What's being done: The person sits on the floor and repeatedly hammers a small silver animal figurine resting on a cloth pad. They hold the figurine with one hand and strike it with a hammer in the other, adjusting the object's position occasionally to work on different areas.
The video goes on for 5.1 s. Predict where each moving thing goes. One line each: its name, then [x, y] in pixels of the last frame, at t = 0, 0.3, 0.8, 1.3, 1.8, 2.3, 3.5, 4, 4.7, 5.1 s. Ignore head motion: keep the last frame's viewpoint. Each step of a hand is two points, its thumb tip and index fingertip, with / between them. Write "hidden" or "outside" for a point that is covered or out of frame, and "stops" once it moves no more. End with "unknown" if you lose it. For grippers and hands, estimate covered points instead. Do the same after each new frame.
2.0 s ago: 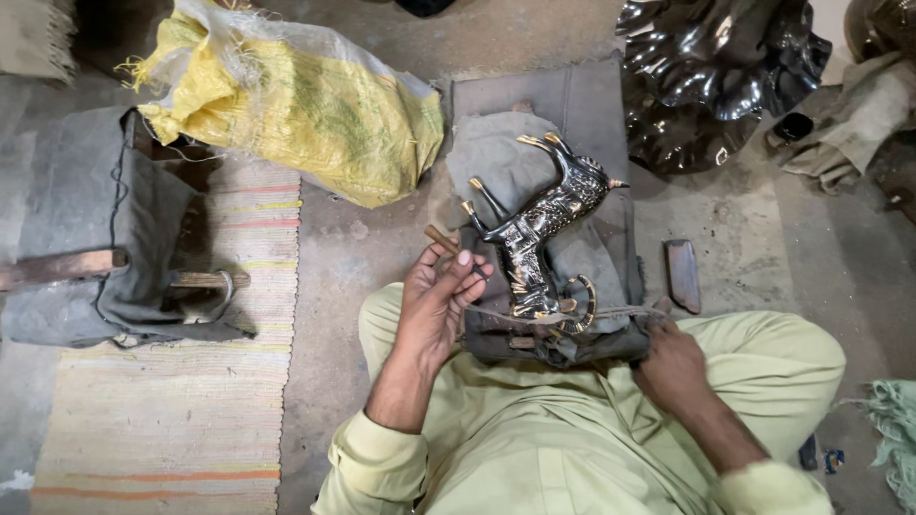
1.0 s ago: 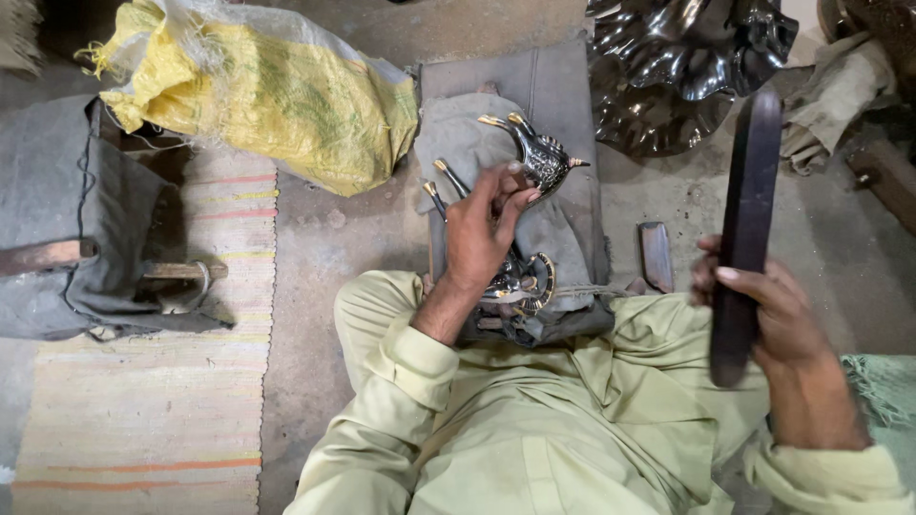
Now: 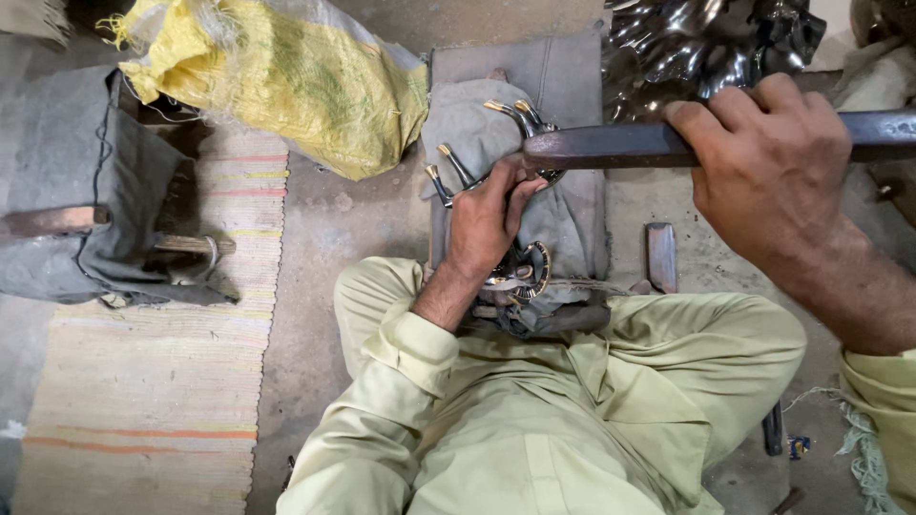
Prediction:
long dark wooden hammering stick: [730, 142] [732, 130] [730, 127] [699, 123] [705, 130] [729, 155] [698, 142] [717, 133] [710, 132] [700, 140]
left hand: [537, 182]/[524, 161] [536, 179]/[520, 153] [535, 181]/[525, 155] [530, 185]/[530, 156] [527, 189]/[536, 156] [530, 190]/[538, 155] [523, 192]/[533, 160] stops
right hand: [689, 127]/[683, 104] [700, 124]/[690, 98] [703, 128]/[691, 92] [684, 136]/[698, 106] [699, 137]/[710, 117] [696, 155]/[698, 125] [686, 145]/[697, 124] [685, 162]/[693, 131] [682, 146]/[702, 121] [679, 158]/[693, 129]

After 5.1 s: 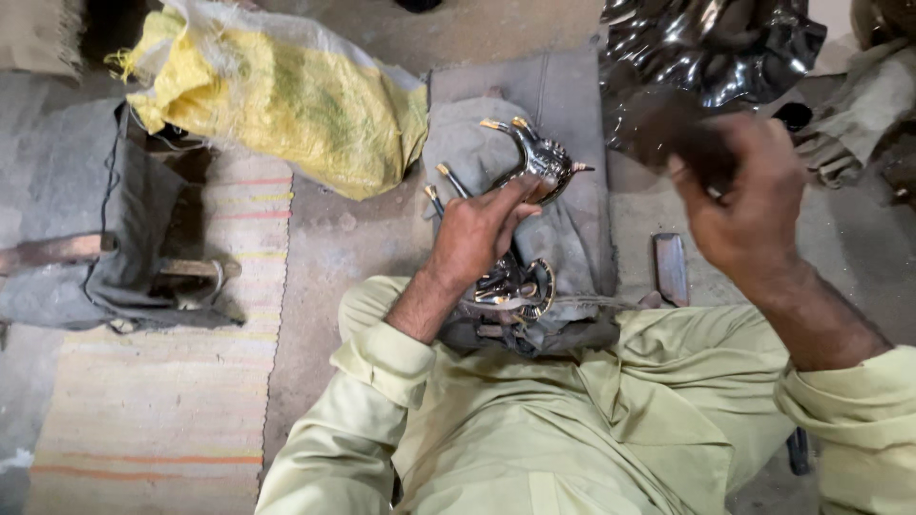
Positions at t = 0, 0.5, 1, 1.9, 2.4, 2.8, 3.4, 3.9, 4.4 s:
small brown-handled chisel: [542, 189] [544, 191] [547, 189] [546, 193] [540, 196] [542, 197] [473, 161] [515, 194] [506, 183]
long dark wooden hammering stick: [701, 150] [739, 128] [704, 152] [712, 163] [718, 161] [701, 163] [673, 209] [665, 216] [689, 162]
left hand: [522, 212]/[533, 177] [516, 216]/[534, 177] [520, 214]/[536, 178] [510, 217]/[538, 178] [519, 221]/[531, 181] [516, 220]/[534, 181] [491, 183]/[485, 160] [514, 220]/[516, 177] [513, 206]/[510, 171]
right hand: [681, 169]/[694, 140] [679, 177]/[690, 154] [676, 182]/[690, 151] [672, 190]/[693, 161] [670, 190]/[687, 167] [669, 188]/[685, 156] [663, 229]/[668, 192] [643, 242]/[650, 203] [656, 187]/[679, 149]

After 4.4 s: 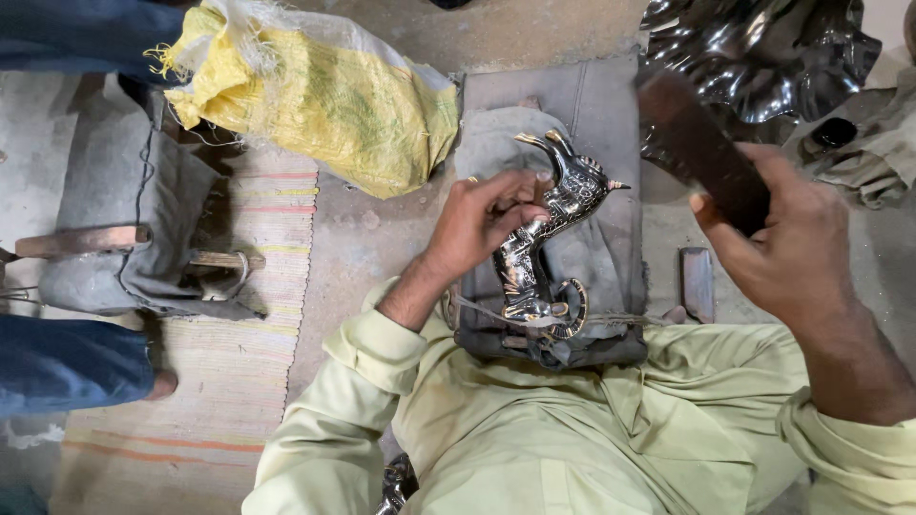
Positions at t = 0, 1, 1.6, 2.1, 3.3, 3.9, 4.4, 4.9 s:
small brown-handled chisel: [535, 190] [559, 197] [549, 193] [578, 213] [590, 218] [570, 210] stops
long dark wooden hammering stick: [727, 179] [712, 181] [728, 218] [731, 232] [732, 248] [717, 248] [730, 210] [735, 205]
left hand: [540, 214]/[540, 179] [552, 226]/[557, 183] [549, 217]/[553, 180] [561, 235]/[578, 199] [572, 238]/[593, 206] [564, 231]/[577, 193] [563, 234]/[566, 199] [565, 232]/[566, 196]
right hand: [691, 202]/[717, 165] [708, 204]/[711, 152] [708, 239]/[708, 181] [692, 247]/[727, 216] [726, 259]/[739, 223] [707, 272]/[713, 228] [720, 218]/[718, 186] [715, 209]/[732, 171]

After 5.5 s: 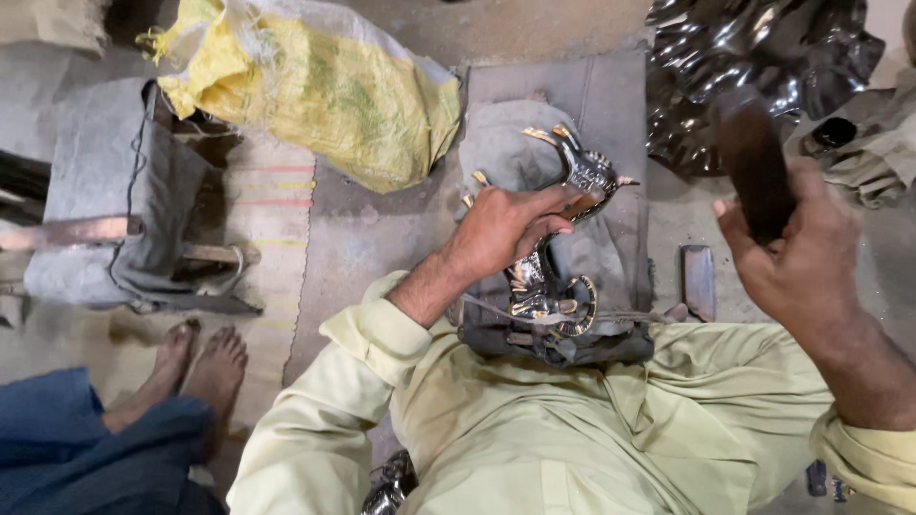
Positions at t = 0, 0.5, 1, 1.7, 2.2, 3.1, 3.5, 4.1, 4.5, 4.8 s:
long dark wooden hammering stick: [761, 183] [748, 211] [723, 208] [747, 216] [745, 223] [737, 210] [735, 219] [740, 237] [735, 214] [743, 229]
right hand: [723, 216]/[739, 183] [731, 228]/[725, 180] [724, 226]/[722, 184] [729, 225]/[733, 188] [731, 238]/[724, 192] [727, 231]/[743, 192] [732, 231]/[747, 190] [719, 251]/[721, 210] [729, 235]/[730, 197] [731, 240]/[732, 200]

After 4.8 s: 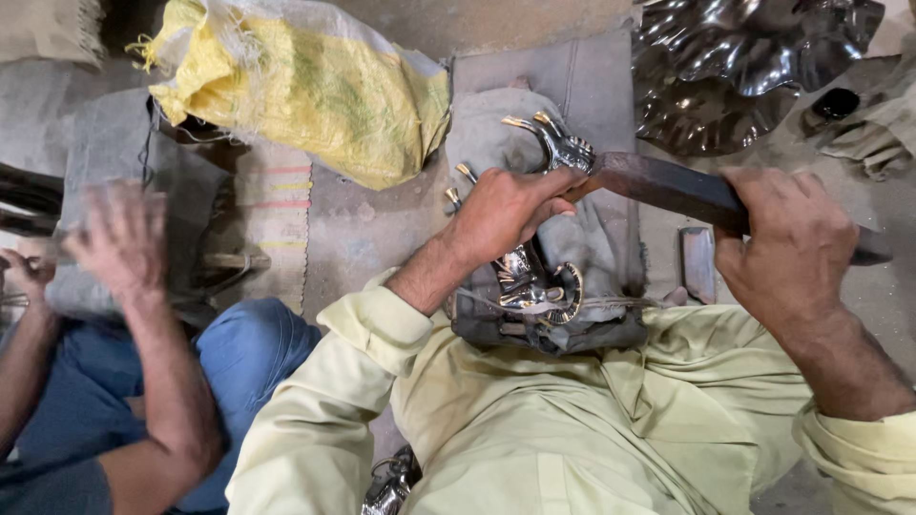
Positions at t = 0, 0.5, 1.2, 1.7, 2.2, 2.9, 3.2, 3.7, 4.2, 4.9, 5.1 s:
small brown-handled chisel: [580, 190] [586, 187] [572, 177] [582, 186] [585, 184] [587, 184] [577, 176] [583, 183] [582, 182] [574, 176] [532, 146]
long dark wooden hammering stick: [740, 207] [736, 199] [752, 210] [735, 189] [755, 174] [751, 189] [755, 190] [772, 149] [758, 185] [753, 192] [717, 218]
left hand: [574, 213]/[578, 177] [570, 213]/[577, 176] [568, 199]/[572, 158] [573, 211]/[574, 175] [575, 207]/[575, 173] [572, 209]/[577, 171] [571, 202]/[574, 162] [578, 208]/[578, 170] [578, 207]/[578, 169] [571, 196]/[579, 159] [541, 169]/[536, 128]
right hand: [728, 220]/[727, 179] [724, 209]/[744, 159] [733, 223]/[724, 178] [724, 186]/[744, 161] [732, 192]/[751, 159] [730, 191]/[748, 158] [736, 194]/[729, 161] [722, 180]/[752, 146] [749, 196]/[745, 155] [724, 203]/[729, 164] [683, 242]/[705, 227]

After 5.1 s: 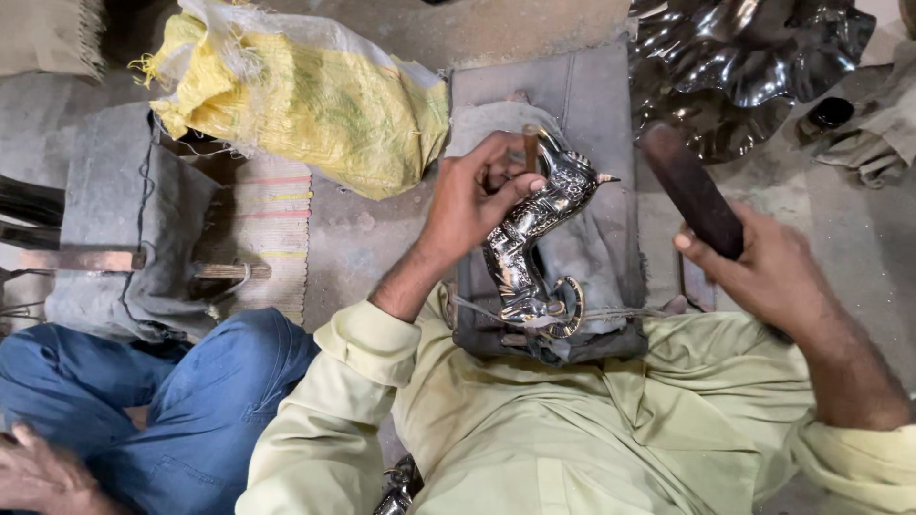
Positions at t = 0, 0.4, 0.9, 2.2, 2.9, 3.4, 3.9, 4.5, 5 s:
small brown-handled chisel: [531, 157] [561, 193] [516, 197] [528, 207] [531, 209] [538, 199] stops
long dark wooden hammering stick: [716, 226] [687, 290] [694, 235] [681, 96] [679, 81] [713, 133] [712, 122] [684, 110] [694, 118]
left hand: [540, 180]/[535, 139] [559, 216]/[564, 172] [533, 209]/[513, 189] [543, 218]/[519, 209] [547, 219]/[523, 207] [545, 221]/[532, 189] [541, 218]/[529, 187] stops
right hand: [682, 250]/[703, 235] [664, 284]/[653, 272] [667, 261]/[663, 225] [670, 141]/[667, 105] [673, 111]/[664, 66] [703, 158]/[700, 127] [678, 144]/[668, 103] [670, 140]/[666, 109] [672, 143]/[678, 98]

